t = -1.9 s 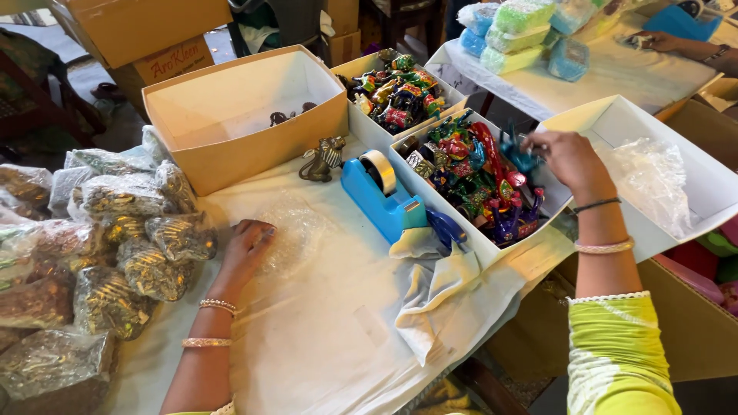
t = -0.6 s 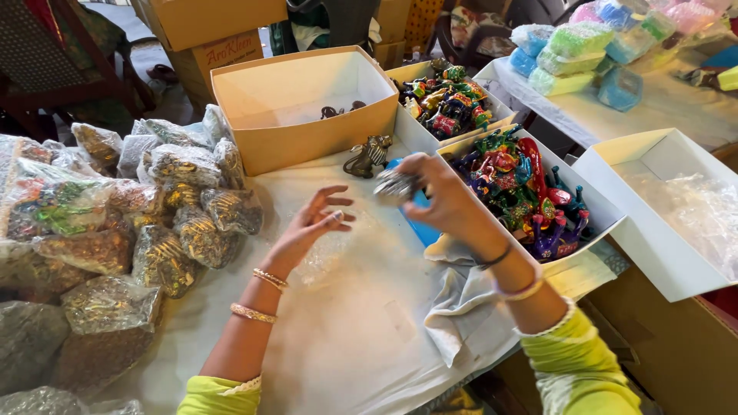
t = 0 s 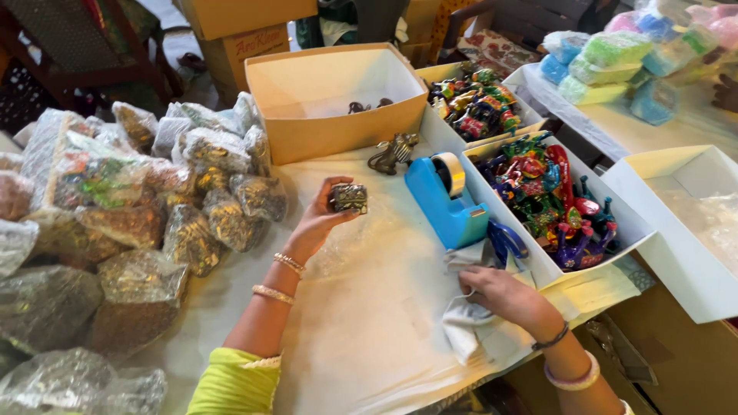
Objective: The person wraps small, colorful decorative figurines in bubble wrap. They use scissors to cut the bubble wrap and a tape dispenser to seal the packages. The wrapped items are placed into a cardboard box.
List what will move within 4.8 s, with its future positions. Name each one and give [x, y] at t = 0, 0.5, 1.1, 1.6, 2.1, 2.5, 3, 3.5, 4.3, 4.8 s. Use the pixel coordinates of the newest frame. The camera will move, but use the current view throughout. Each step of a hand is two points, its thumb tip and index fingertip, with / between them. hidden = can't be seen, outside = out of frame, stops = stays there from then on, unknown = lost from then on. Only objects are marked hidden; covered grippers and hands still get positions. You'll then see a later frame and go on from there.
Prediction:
small dark figurine with gold pattern: [348, 198] [349, 208] [334, 208] [342, 204] [324, 202] [330, 193] [350, 215] [337, 207] stops
white wiping cloth: [470, 302] [403, 218] [444, 235] [429, 243] [437, 240] [445, 244] [430, 228] stops
clear bubble wrap sheet: [337, 240] [337, 240] [337, 240] [337, 240] [337, 240] [337, 240] [337, 240] [337, 240] [337, 240] [353, 218]
left hand: [357, 214]/[352, 181] [356, 225]/[353, 196] [353, 223]/[349, 191] [356, 216]/[339, 193] [325, 200]/[326, 188] [317, 187]/[324, 184] [350, 212]/[353, 208] [347, 205]/[327, 198] [347, 226]/[329, 200] [346, 225]/[329, 200]
right hand: [468, 305]/[460, 285] [395, 177]/[394, 171] [341, 202]/[331, 188] [363, 193]/[353, 182] [351, 210]/[335, 192] [350, 221]/[340, 213] [383, 201]/[375, 186] [371, 226]/[369, 210] [404, 225]/[405, 208] [374, 207]/[375, 189]

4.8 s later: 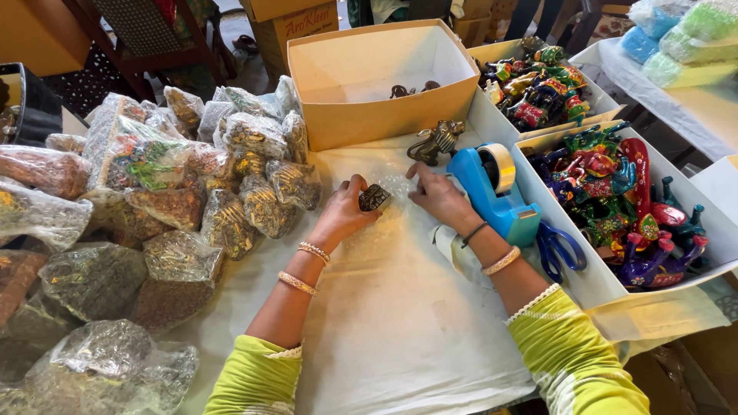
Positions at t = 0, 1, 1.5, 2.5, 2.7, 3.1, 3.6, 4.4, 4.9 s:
clear bubble wrap sheet: [386, 207] [372, 211] stops
right hand: [409, 197]/[411, 178] [385, 197]/[389, 178] [381, 199]/[375, 184] [379, 205]/[373, 191] [379, 206]/[373, 196] [380, 207]/[374, 199] [380, 207]/[374, 199] [380, 207]/[373, 198] [391, 180]/[391, 166]

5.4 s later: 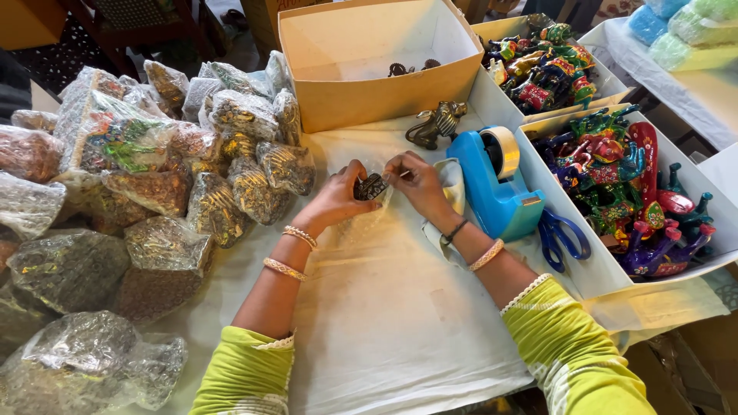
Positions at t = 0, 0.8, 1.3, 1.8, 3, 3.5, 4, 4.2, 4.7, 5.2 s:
small dark figurine with gold pattern: [369, 187] [376, 193] [380, 192] [382, 188] [397, 195] [393, 186] stops
clear bubble wrap sheet: [369, 204] [367, 206] [369, 203] [380, 191] [374, 192] [372, 189] [375, 191] [378, 190] [394, 193] [395, 197]
left hand: [378, 207]/[361, 179] [357, 178]/[352, 170] [355, 179]/[347, 173] [385, 208]/[364, 181] [351, 196]/[358, 182] [354, 199]/[349, 168] [347, 196]/[356, 168] [357, 188]/[361, 158] [382, 207]/[396, 175] [376, 191]/[385, 170]
right hand: [386, 177]/[388, 174] [377, 206]/[380, 184] [397, 207]/[389, 183] [408, 192]/[411, 174] [410, 201]/[387, 185] [398, 206]/[380, 172] [393, 205]/[373, 171] [393, 204]/[377, 168] [393, 200]/[383, 143] [393, 195]/[386, 170]

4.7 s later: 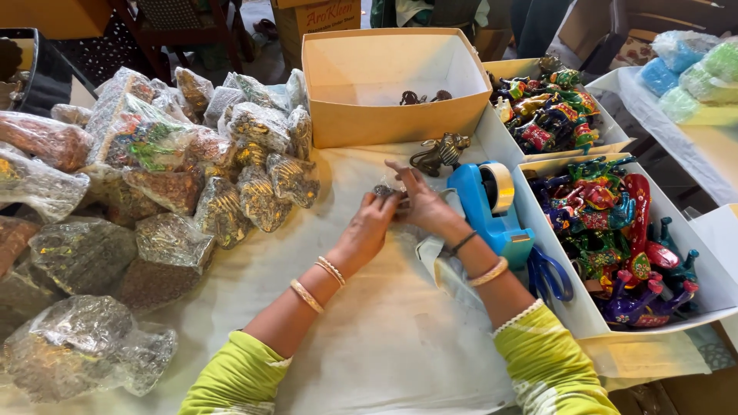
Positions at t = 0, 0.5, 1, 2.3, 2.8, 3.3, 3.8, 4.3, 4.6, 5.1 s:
left hand: [380, 224]/[397, 195] [376, 208]/[386, 189] [377, 209]/[380, 193] [382, 213]/[389, 197] [381, 211]/[384, 195] [361, 200]/[352, 199] [370, 197]/[364, 173] [374, 196]/[377, 193] [372, 211]/[378, 183] [370, 215]/[379, 185]
right hand: [392, 219]/[388, 162] [392, 213]/[388, 189] [405, 198]/[395, 189] [413, 194]/[404, 193] [395, 196]/[389, 191] [396, 197]/[392, 194] stops

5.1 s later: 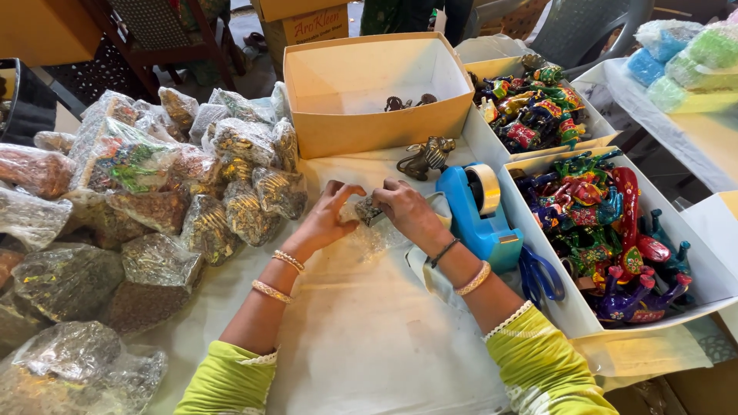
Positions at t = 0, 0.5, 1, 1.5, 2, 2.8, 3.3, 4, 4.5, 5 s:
small dark figurine with gold pattern: [368, 210] [369, 211] [369, 211] [369, 210] [374, 213] [372, 211] [383, 206] [374, 211] stops
left hand: [356, 223]/[363, 193] [360, 213]/[356, 190] [355, 205]/[349, 198] [353, 209]/[358, 208] [364, 212]/[372, 202] [396, 247]/[392, 213] [373, 213]/[371, 190] [366, 217]/[365, 210] [371, 219]/[378, 199] [375, 220]/[373, 193]

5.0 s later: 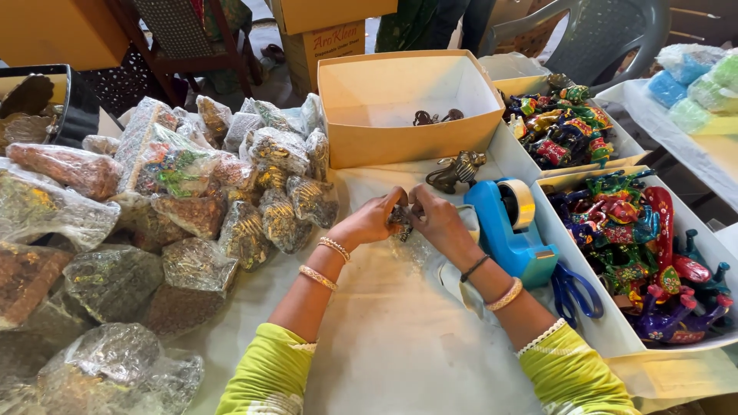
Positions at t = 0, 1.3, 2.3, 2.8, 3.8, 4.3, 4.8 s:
clear bubble wrap sheet: [405, 233] [408, 238] [407, 238] [410, 238] [412, 238] [420, 236] [419, 237]
right hand: [408, 217]/[415, 201] [415, 231]/[404, 216] [415, 244]/[400, 212] [417, 235]/[406, 207] [408, 239]/[404, 211] [539, 246]/[544, 233] [546, 236]/[546, 237]

